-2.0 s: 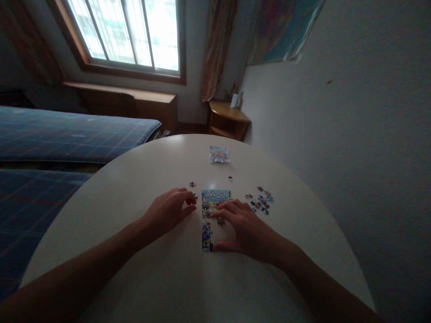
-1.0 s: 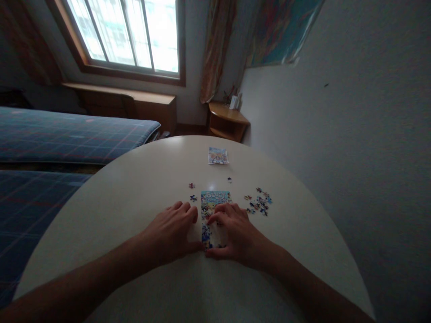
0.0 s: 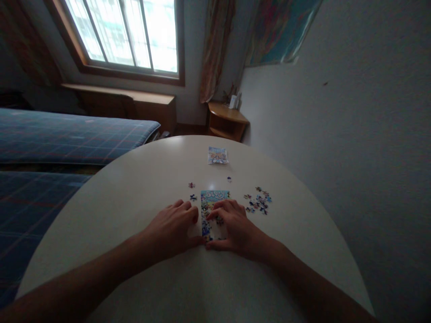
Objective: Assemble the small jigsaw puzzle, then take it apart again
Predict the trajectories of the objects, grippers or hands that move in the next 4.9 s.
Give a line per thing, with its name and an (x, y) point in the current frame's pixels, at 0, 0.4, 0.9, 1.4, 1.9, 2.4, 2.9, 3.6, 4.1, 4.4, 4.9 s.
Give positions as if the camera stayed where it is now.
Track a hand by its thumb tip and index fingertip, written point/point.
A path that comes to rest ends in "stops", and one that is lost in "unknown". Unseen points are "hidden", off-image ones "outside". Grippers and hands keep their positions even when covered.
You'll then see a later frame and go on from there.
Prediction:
left hand: (202, 240)/(194, 226) (203, 238)/(194, 226) (203, 216)/(205, 200) (210, 243)/(218, 206) (205, 219)/(209, 200) (191, 195)/(192, 187) (191, 194)/(193, 185) (191, 190)/(194, 184) (192, 189)/(195, 186) (194, 191)/(193, 190) (191, 189)/(190, 190)
right hand: (207, 251)/(208, 220) (209, 252)/(206, 224) (218, 247)/(211, 219) (244, 211)/(242, 198) (260, 201)/(257, 193) (257, 195)/(253, 193) (250, 198)/(247, 198) (247, 197)/(250, 198) (247, 197)/(249, 198) (249, 195)/(248, 196) (264, 198)/(263, 196)

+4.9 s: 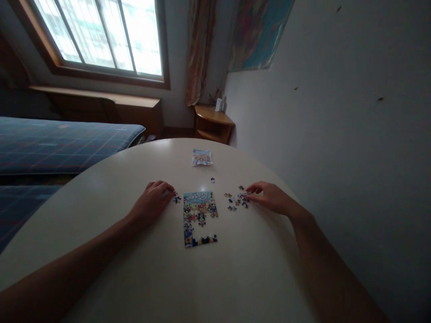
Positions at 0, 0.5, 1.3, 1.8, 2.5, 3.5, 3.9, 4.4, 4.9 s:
dark corner puzzle piece: hidden hidden hidden (240, 205) (219, 236) stops
left hand: (173, 192)/(173, 193) (195, 233)/(200, 206) (192, 254)/(211, 253) (194, 260)/(214, 253) (197, 259)/(216, 251) (195, 261)/(214, 251) (194, 261)/(212, 252) (186, 213)/(191, 208) (173, 200)/(179, 196)
right hand: (246, 196)/(246, 194) (252, 198)/(250, 198) (247, 204)/(248, 205) (241, 209)/(239, 208) (225, 238)/(220, 239) (239, 208)/(240, 209) (242, 215)/(243, 210) (244, 216)/(243, 212) (238, 210)/(234, 209)

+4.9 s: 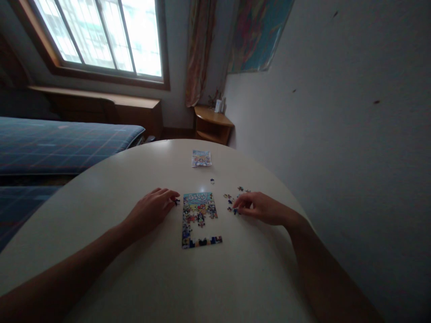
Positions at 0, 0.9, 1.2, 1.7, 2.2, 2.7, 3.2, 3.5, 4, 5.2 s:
dark blue puzzle piece: (176, 201) (171, 210) stops
multicolored puzzle piece: hidden hidden hidden hidden hidden hidden hidden hidden (230, 200) (196, 230)
left hand: (173, 201)/(179, 197) (168, 210)/(171, 210) (167, 210)/(171, 211) (167, 209)/(171, 210) (167, 209)/(172, 209) (168, 209)/(172, 209) (168, 209)/(172, 210) (167, 209)/(173, 209) (167, 208)/(172, 209) (188, 248)/(197, 216)
right hand: (238, 211)/(234, 210) (238, 214)/(237, 216) (238, 214)/(239, 216) (238, 205)/(241, 205) (231, 202)/(232, 199) (232, 203)/(231, 199) (231, 204)/(232, 200) (230, 205)/(227, 195) (231, 204)/(230, 201) (200, 232)/(196, 233)

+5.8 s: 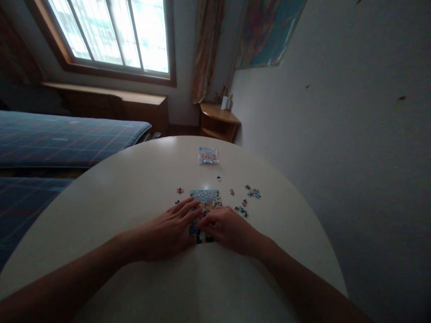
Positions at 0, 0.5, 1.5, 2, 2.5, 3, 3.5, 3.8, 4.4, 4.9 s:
orange patterned puzzle piece: (232, 192) (232, 192) (232, 192) (232, 192) (232, 193) (222, 194) (205, 208) stops
left hand: (195, 240)/(205, 214) (197, 240)/(204, 213) (201, 248)/(210, 253) (200, 247)/(208, 252) (201, 247)/(207, 251) (203, 237)/(210, 240) (201, 215)/(203, 219) (200, 211)/(203, 216) stops
right hand: (201, 228)/(197, 230) (203, 233)/(199, 235) (256, 197)/(253, 195) (245, 192)/(243, 190) (233, 198)/(230, 194) (220, 197)/(218, 192) (206, 210)/(203, 202) (205, 216)/(203, 208) (206, 219)/(208, 210) (206, 219)/(209, 210)

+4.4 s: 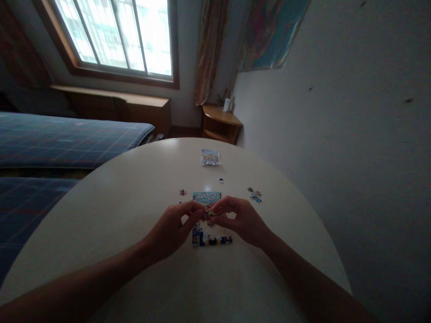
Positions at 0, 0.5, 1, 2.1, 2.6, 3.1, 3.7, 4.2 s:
left hand: (202, 211)/(207, 218) (203, 212)/(206, 219) (205, 217)/(206, 221) (199, 218)/(205, 219) (193, 213)/(199, 211) (195, 214)/(200, 212) (201, 226)/(207, 215) (202, 229)/(206, 216)
right hand: (209, 221)/(211, 212) (209, 222)/(212, 212) (209, 216)/(208, 209) (219, 215)/(218, 210) (207, 214)/(207, 207) (204, 215)/(204, 206) (220, 207)/(215, 206) (221, 194)/(218, 183)

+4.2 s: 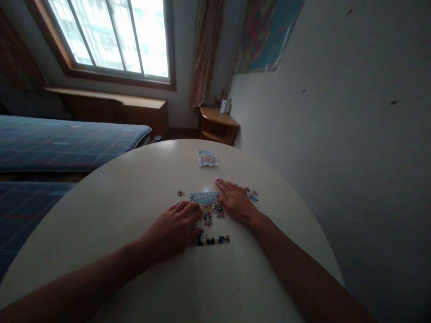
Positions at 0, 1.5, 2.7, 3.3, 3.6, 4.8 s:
white and navy puzzle piece: (218, 182) (228, 220) (221, 231) (219, 231) (219, 232) hidden
left hand: (200, 229)/(204, 217) (197, 228)/(204, 216) (198, 237)/(203, 218) (198, 237)/(204, 217) (197, 237)/(204, 217) (199, 229)/(203, 216)
right hand: (218, 195)/(215, 183) (231, 223)/(230, 221) (224, 237)/(221, 233) (223, 235)/(217, 234) (220, 235)/(221, 235) (219, 248)/(221, 239)

